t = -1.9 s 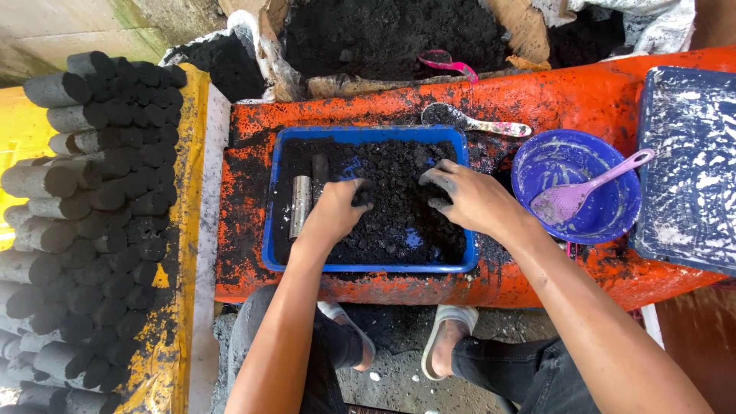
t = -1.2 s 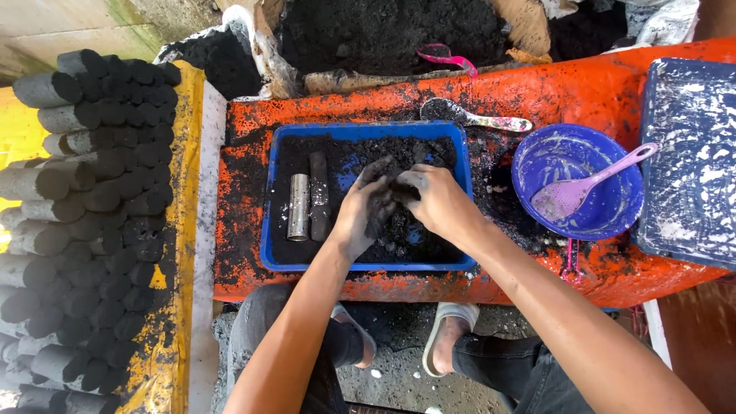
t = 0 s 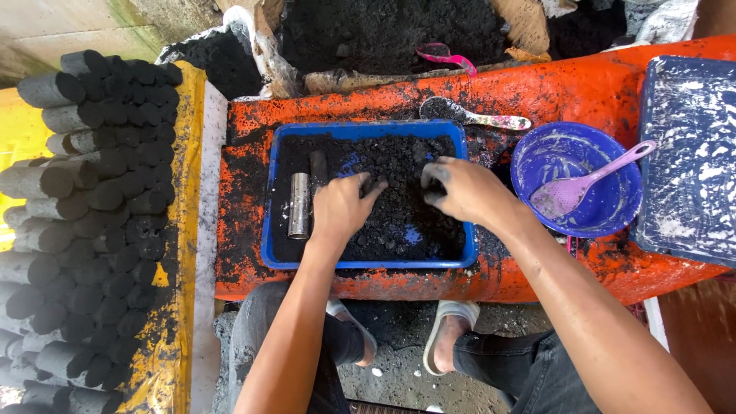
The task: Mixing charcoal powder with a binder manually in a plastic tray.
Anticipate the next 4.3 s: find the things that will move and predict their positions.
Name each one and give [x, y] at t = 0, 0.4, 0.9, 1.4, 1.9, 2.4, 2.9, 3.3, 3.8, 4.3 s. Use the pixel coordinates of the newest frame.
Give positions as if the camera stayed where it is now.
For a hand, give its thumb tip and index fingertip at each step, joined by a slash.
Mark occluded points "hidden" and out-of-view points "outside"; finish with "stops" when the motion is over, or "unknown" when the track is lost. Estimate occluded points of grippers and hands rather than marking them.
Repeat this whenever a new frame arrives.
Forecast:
left hand: [378, 191]/[368, 185] [374, 229]/[370, 197] [376, 189]/[358, 174] [362, 198]/[355, 179] [357, 199]/[354, 184] [391, 252]/[377, 171] [379, 195]/[382, 160] [385, 197]/[378, 170] [409, 175]/[378, 145] [385, 156]/[389, 158]
right hand: [426, 207]/[423, 179] [420, 217]/[411, 177] [404, 234]/[385, 206] [345, 254]/[346, 249] [383, 249]/[374, 241] [430, 256]/[407, 188] [407, 195]/[401, 165] [409, 211]/[404, 173] [397, 213]/[389, 159] [398, 181]/[399, 182]

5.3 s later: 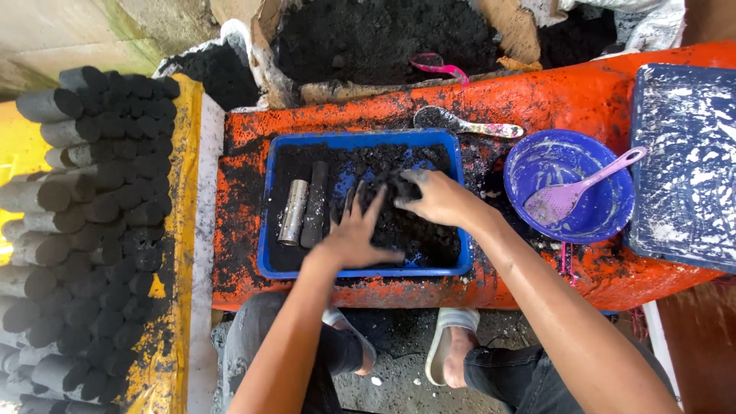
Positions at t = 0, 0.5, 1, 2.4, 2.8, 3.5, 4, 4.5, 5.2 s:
left hand: [410, 249]/[386, 186] [395, 206]/[384, 208] [385, 205]/[379, 194] [396, 201]/[390, 201] [384, 183]/[375, 191] [394, 183]/[389, 215] [398, 198]/[401, 198] [390, 248]/[384, 189] [380, 203]/[373, 183]
right hand: [398, 210]/[403, 183] [423, 202]/[425, 175] [432, 214]/[427, 185] [433, 214]/[424, 182] [426, 204]/[419, 181] [406, 200]/[396, 178] [409, 191]/[409, 183] [414, 245]/[407, 186] [414, 194]/[411, 181]

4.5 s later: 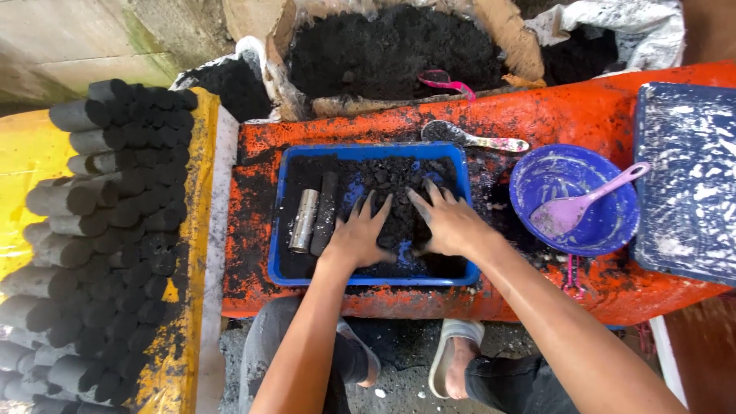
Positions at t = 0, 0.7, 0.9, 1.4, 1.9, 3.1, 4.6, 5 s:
left hand: [396, 258]/[390, 200] [386, 213]/[379, 194] [387, 209]/[387, 208] [396, 232]/[385, 199] [395, 235]/[393, 214] [395, 208]/[392, 205] [395, 228]/[393, 211] [391, 231]/[387, 210]
right hand: [419, 255]/[413, 197] [420, 206]/[417, 193] [417, 202]/[418, 197] [419, 229]/[411, 194] [422, 228]/[424, 220] [435, 241]/[419, 208] [409, 227]/[407, 213] [414, 234]/[410, 217]

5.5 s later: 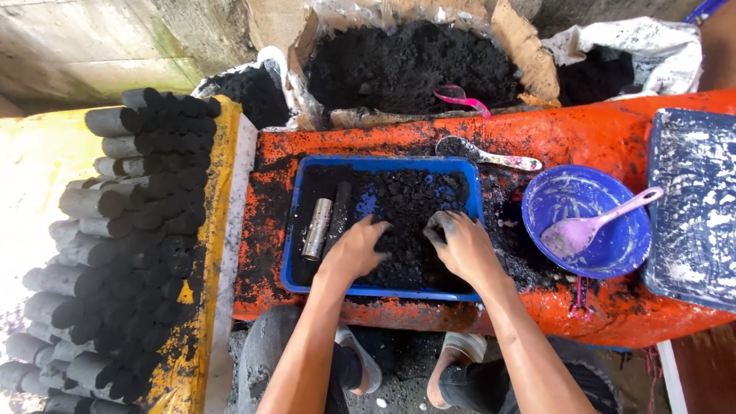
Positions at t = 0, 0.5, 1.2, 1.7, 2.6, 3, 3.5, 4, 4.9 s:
left hand: [381, 256]/[385, 228] [386, 247]/[384, 227] [390, 236]/[385, 217] [388, 261]/[391, 224] [395, 234]/[389, 216] [401, 236]/[392, 230] [402, 260]/[397, 213] [390, 230]/[389, 204] [403, 247]/[398, 207]
right hand: [431, 233]/[429, 232] [416, 264]/[412, 242] [428, 226]/[433, 226] [432, 251]/[429, 226] [433, 227]/[431, 222] [430, 226]/[434, 231] [434, 264]/[430, 219] [429, 245]/[425, 216] [420, 266]/[426, 207]

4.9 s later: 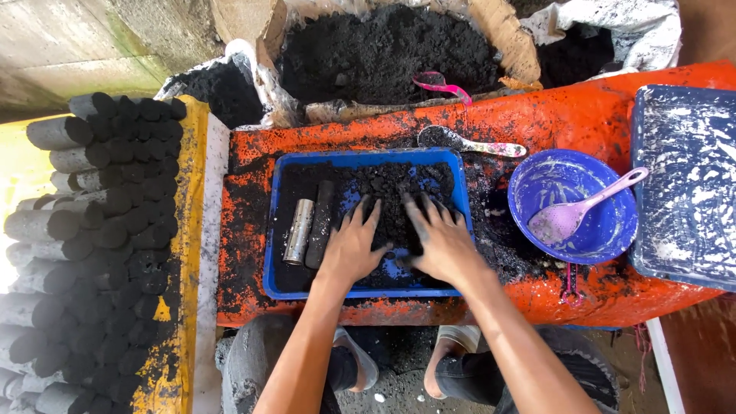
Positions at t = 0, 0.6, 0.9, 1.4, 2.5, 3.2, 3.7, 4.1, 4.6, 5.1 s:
left hand: [388, 246]/[381, 204] [378, 230]/[371, 205] [384, 225]/[377, 211] [382, 221]/[375, 223] [384, 227]/[378, 217] [374, 238]/[366, 218] [381, 259]/[377, 214] [366, 274]/[374, 220] [372, 250]/[369, 219] [376, 242]/[370, 215]
right hand: [406, 264]/[410, 203] [420, 216]/[413, 202] [409, 224]/[405, 211] [409, 247]/[405, 226] [406, 222]/[409, 221] [416, 240]/[416, 214] [410, 272]/[416, 208] [438, 260]/[419, 218] [426, 252]/[423, 212] [423, 234]/[419, 206]

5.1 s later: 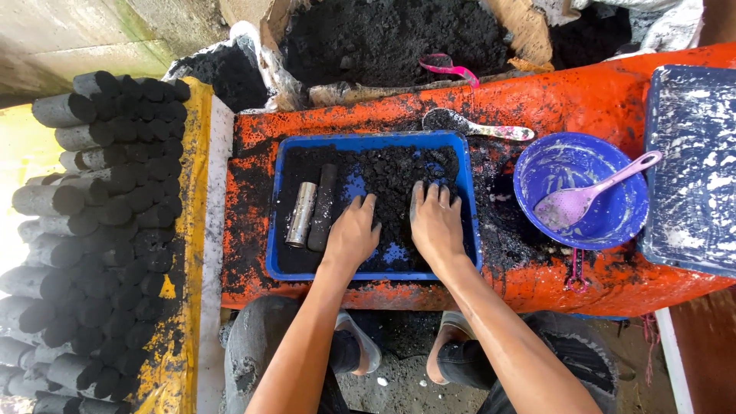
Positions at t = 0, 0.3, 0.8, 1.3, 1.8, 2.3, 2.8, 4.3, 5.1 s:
left hand: [376, 224]/[371, 196] [376, 223]/[371, 195] [375, 221]/[370, 196] [374, 219]/[378, 187] [373, 227]/[379, 199] [377, 199]/[369, 210] [378, 216]/[372, 204] [378, 230]/[378, 195] [386, 225]/[385, 190]
right hand: [424, 217]/[422, 188] [421, 211]/[425, 185] [419, 193]/[422, 178] [412, 209]/[415, 188] [413, 200]/[416, 184] [414, 198]/[416, 184] [412, 205]/[410, 189] [423, 241]/[420, 199] [408, 207]/[418, 227]

